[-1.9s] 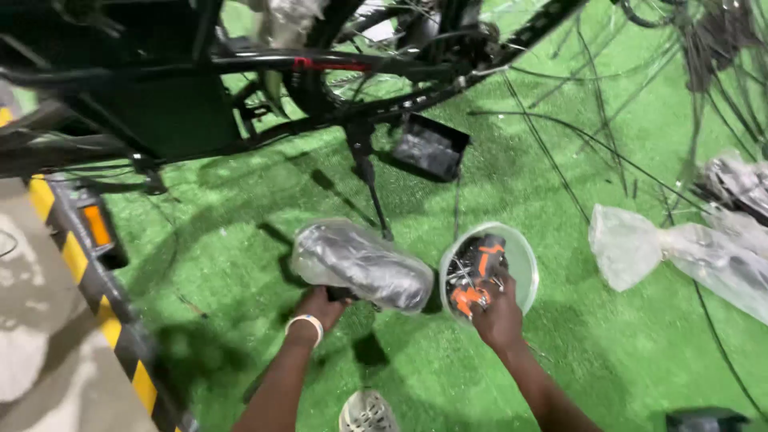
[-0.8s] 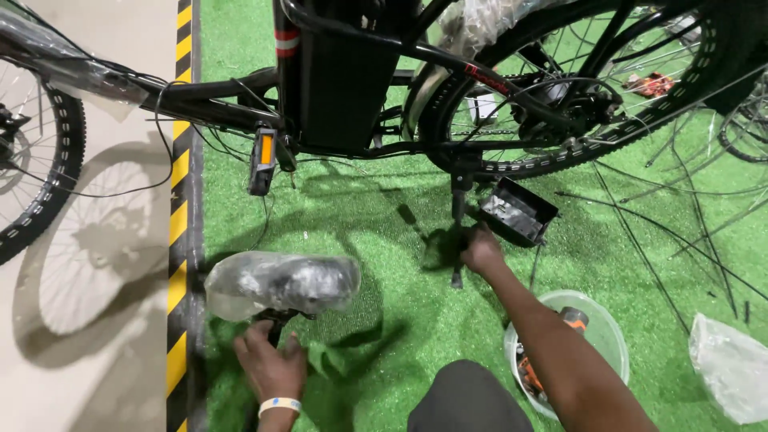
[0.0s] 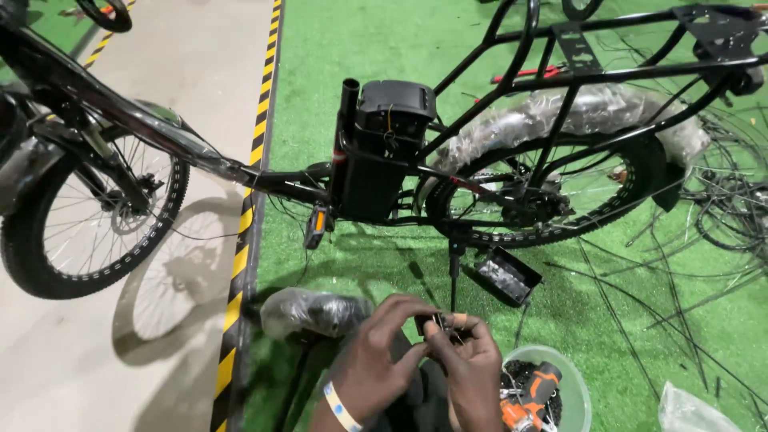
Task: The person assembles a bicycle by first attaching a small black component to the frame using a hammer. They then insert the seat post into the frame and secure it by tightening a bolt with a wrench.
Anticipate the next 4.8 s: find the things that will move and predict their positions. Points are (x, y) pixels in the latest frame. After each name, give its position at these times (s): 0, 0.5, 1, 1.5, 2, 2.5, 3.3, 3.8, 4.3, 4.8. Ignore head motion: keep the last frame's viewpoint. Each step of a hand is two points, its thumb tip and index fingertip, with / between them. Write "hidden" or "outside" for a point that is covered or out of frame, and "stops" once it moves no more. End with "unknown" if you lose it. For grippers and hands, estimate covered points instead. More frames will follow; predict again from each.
small black seat post clamp: (432, 324) (423, 297) (402, 369) (401, 420) (401, 431) stops
left hand: (423, 351)/(434, 317) (406, 307)/(419, 287) (395, 393)/(396, 362) outside/(393, 422) outside outside stops
right hand: (433, 334)/(445, 320) (435, 305)/(432, 302) (422, 378)/(422, 365) (414, 414)/(416, 409) (417, 430)/(417, 415) outside/(420, 413) outside/(421, 427) outside/(419, 423) outside/(422, 418) outside/(420, 425)

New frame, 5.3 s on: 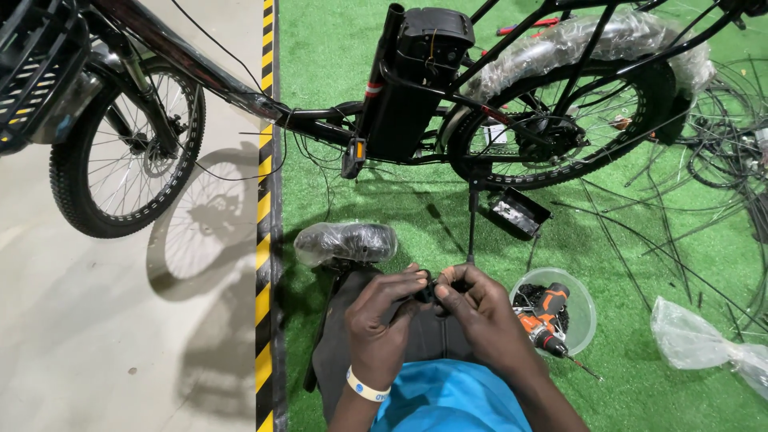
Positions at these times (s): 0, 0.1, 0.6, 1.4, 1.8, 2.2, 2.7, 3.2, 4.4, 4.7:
small black seat post clamp: (431, 289) (430, 289) (432, 286) (482, 268) (496, 267) (479, 238) (452, 226) (430, 193) outside (456, 1)
left hand: (423, 309)/(425, 287) (422, 309)/(427, 288) (426, 306)/(428, 278) (476, 283)/(486, 259) (498, 275)/(502, 253) (481, 256)/(478, 230) (453, 246)/(445, 209) (428, 207)/(419, 191) (441, 2)/outside (437, 9)/outside
right hand: (441, 295)/(436, 289) (443, 295)/(439, 290) (444, 293)/(440, 282) (490, 280)/(486, 271) (508, 275)/(506, 268) (487, 259)/(490, 236) (475, 243)/(464, 221) (437, 213)/(444, 190) (454, 16)/outside (457, 22)/(463, 6)

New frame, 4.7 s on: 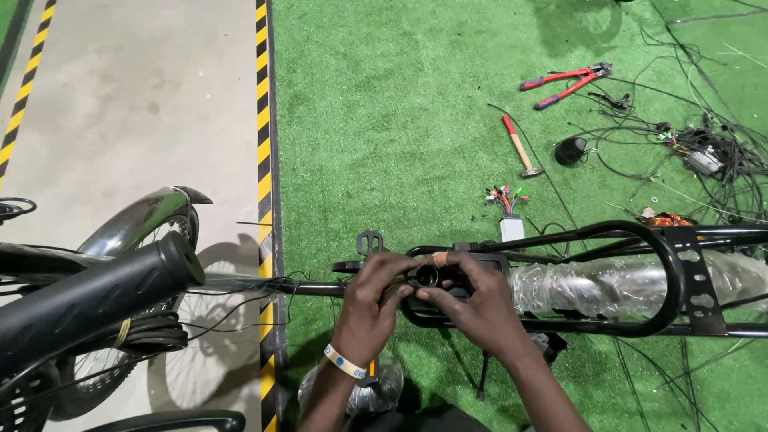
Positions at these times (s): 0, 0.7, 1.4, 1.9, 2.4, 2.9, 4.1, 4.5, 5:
small black seat post clamp: (425, 276) (454, 265) (484, 280) (483, 296) (444, 282) (446, 276) (459, 298) (472, 267) outside
left hand: (403, 289)/(418, 260) (399, 289)/(424, 272) (424, 287)/(420, 268) (426, 284)/(421, 267) (417, 288)/(414, 269) (422, 288)/(415, 264) (423, 300)/(413, 277) (417, 292)/(404, 285) (457, 430)/(453, 422)
right hand: (425, 298)/(435, 264) (440, 291)/(441, 270) (440, 292)/(443, 274) (447, 199)/(448, 160) (405, 221)/(393, 177) (415, 214)/(401, 192) (471, 196)/(446, 183) (469, 302)/(475, 293) (483, 427)/(495, 414)

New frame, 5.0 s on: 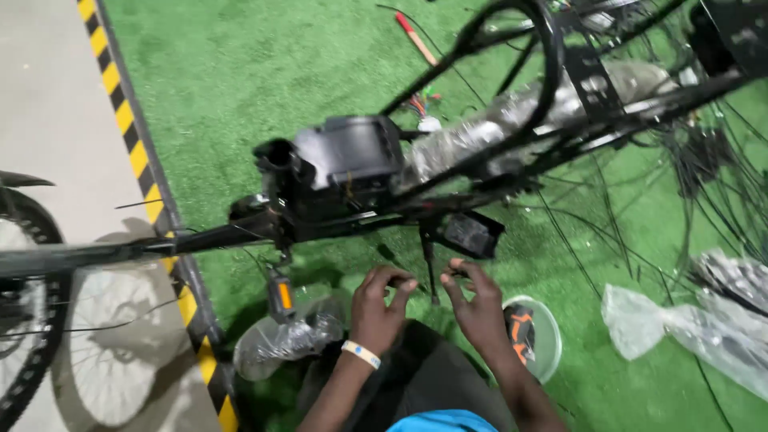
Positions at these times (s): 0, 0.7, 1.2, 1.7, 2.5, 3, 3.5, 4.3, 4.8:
clear plastic tub with drill and hardware: (526, 340) (506, 326) (563, 332) (767, 397) hidden hidden hidden outside outside
left hand: (413, 287)/(407, 281) (473, 317)/(460, 306) (516, 306)/(514, 304) (623, 329)/(610, 287) unknown
right hand: (441, 281)/(451, 265) (515, 342)/(523, 344) (585, 358)/(586, 342) outside/(752, 383) unknown

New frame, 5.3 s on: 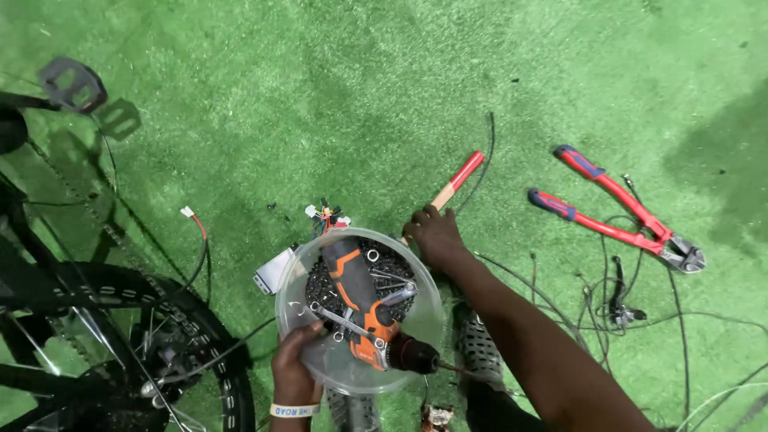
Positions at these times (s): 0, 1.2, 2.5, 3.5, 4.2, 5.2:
clear plastic tub with drill and hardware: (361, 310) outside outside outside (153, 318) (60, 377)
hammer with red and wood handle: (446, 193) outside outside outside (199, 329) (49, 425)
left hand: (310, 333)/(317, 327) outside outside outside (147, 291)/(159, 273) outside/(0, 347)
right hand: (415, 242)/(409, 228) outside outside outside (155, 339)/(185, 339) outside/(34, 389)

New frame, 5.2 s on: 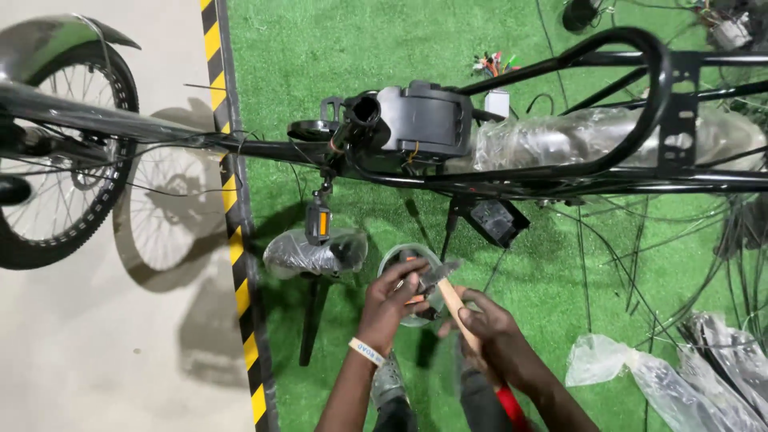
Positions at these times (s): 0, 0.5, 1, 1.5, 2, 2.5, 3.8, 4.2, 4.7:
small black seat post clamp: (364, 112) (364, 112) (438, 144) hidden hidden hidden (430, 143) (420, 140) (427, 151)
hammer with red and wood handle: (468, 330) (531, 305) (567, 154) (550, 86) (526, 116) (551, 102) (592, 21) (524, 105) (528, 172)
left hand: (418, 280)/(420, 261) (485, 269)/(480, 241) (461, 124)/(487, 61) (466, 102)/(491, 52) (462, 110)/(483, 49) (467, 98)/(478, 49) (460, 92)/(468, 58) (446, 95)/(468, 53) (438, 116)/(460, 63)
right hand: (464, 310)/(453, 287) (533, 335)/(524, 276) (572, 187)/(569, 132) (549, 130)/(559, 74) (544, 159)/(534, 141) (547, 131)/(553, 84) (574, 20)/outside (528, 134)/(531, 91) (529, 192)/(537, 155)

